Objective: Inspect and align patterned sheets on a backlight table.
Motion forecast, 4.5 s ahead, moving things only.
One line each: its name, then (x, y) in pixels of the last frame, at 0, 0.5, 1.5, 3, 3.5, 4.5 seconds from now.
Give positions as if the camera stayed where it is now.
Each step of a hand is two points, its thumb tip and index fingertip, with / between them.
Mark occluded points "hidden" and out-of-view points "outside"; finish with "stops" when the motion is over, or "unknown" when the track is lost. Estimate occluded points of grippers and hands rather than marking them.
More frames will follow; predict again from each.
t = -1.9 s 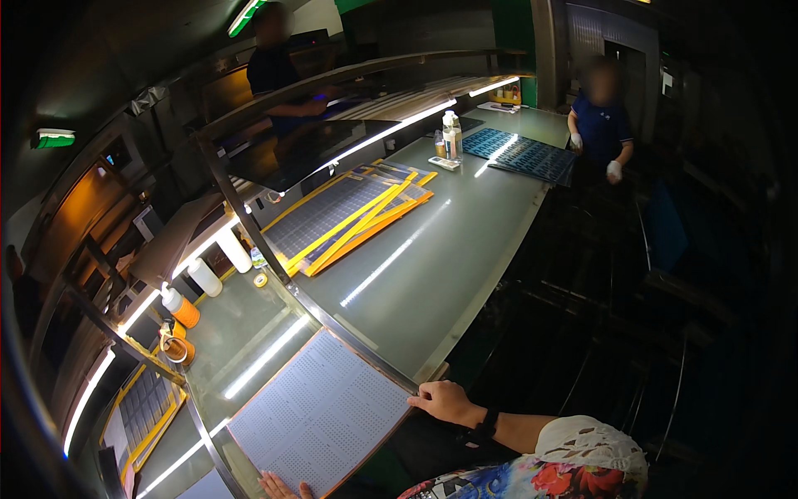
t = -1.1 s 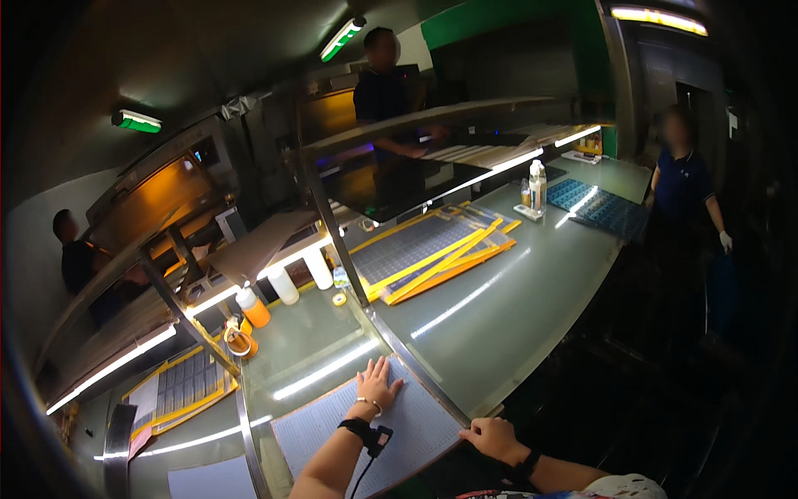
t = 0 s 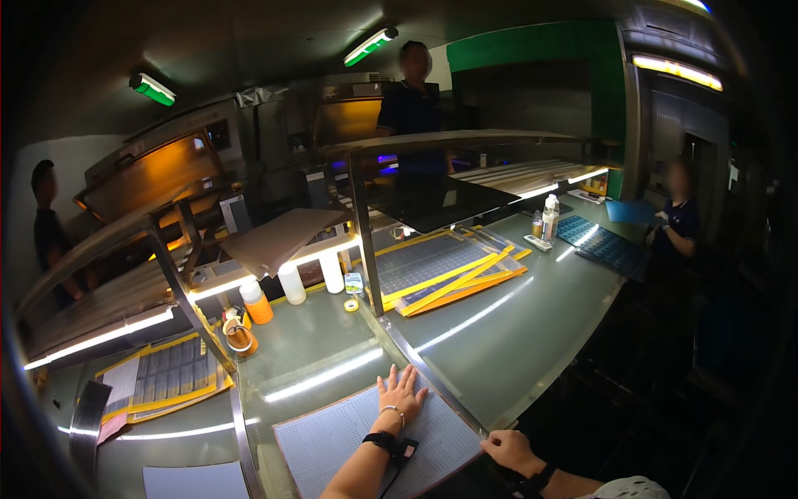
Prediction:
perforated patterned sheet with copper edge: (374, 445) (375, 443) (371, 442) (380, 453) (382, 459) (128, 219)
plain pale lavender panel: (194, 483) (194, 483) (194, 483) (194, 483) (194, 483) outside
left hand: (423, 389)/(413, 369) (426, 389)/(412, 367) (444, 407)/(426, 381) outside outside outside
right hand: (481, 443)/(491, 445) (479, 433)/(485, 442) (479, 448)/(481, 458) (486, 461)/(485, 469) (496, 446)/(482, 443) (137, 233)/(137, 229)

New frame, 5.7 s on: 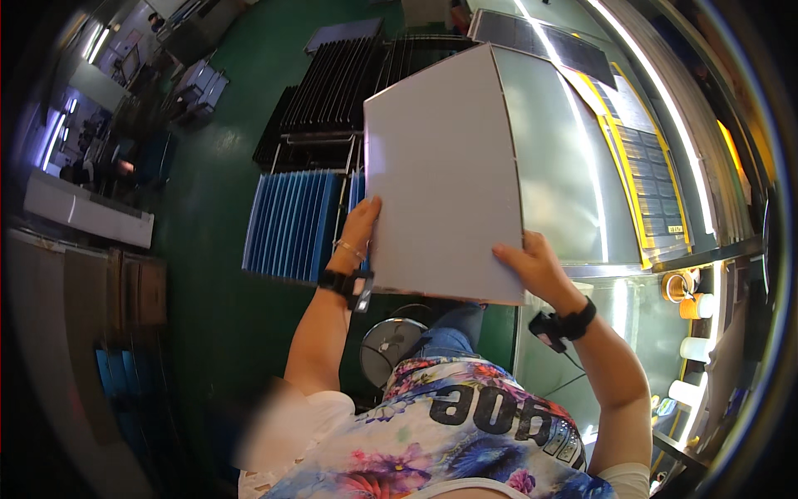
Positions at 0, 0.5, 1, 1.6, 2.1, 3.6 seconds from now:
plain pale lavender panel: (439, 181) (412, 202) (440, 212) (449, 217) (446, 217) hidden
left hand: (377, 201)/(386, 201) (400, 217)/(411, 229) (426, 224)/(439, 236) (434, 232)/(443, 240) (433, 234)/(446, 243) (489, 271)/(510, 255)
right hand: (495, 251)/(490, 253) (437, 275)/(441, 268) (430, 280)/(438, 276) (435, 266)/(443, 263) (432, 266)/(439, 264) (511, 461)/(517, 474)

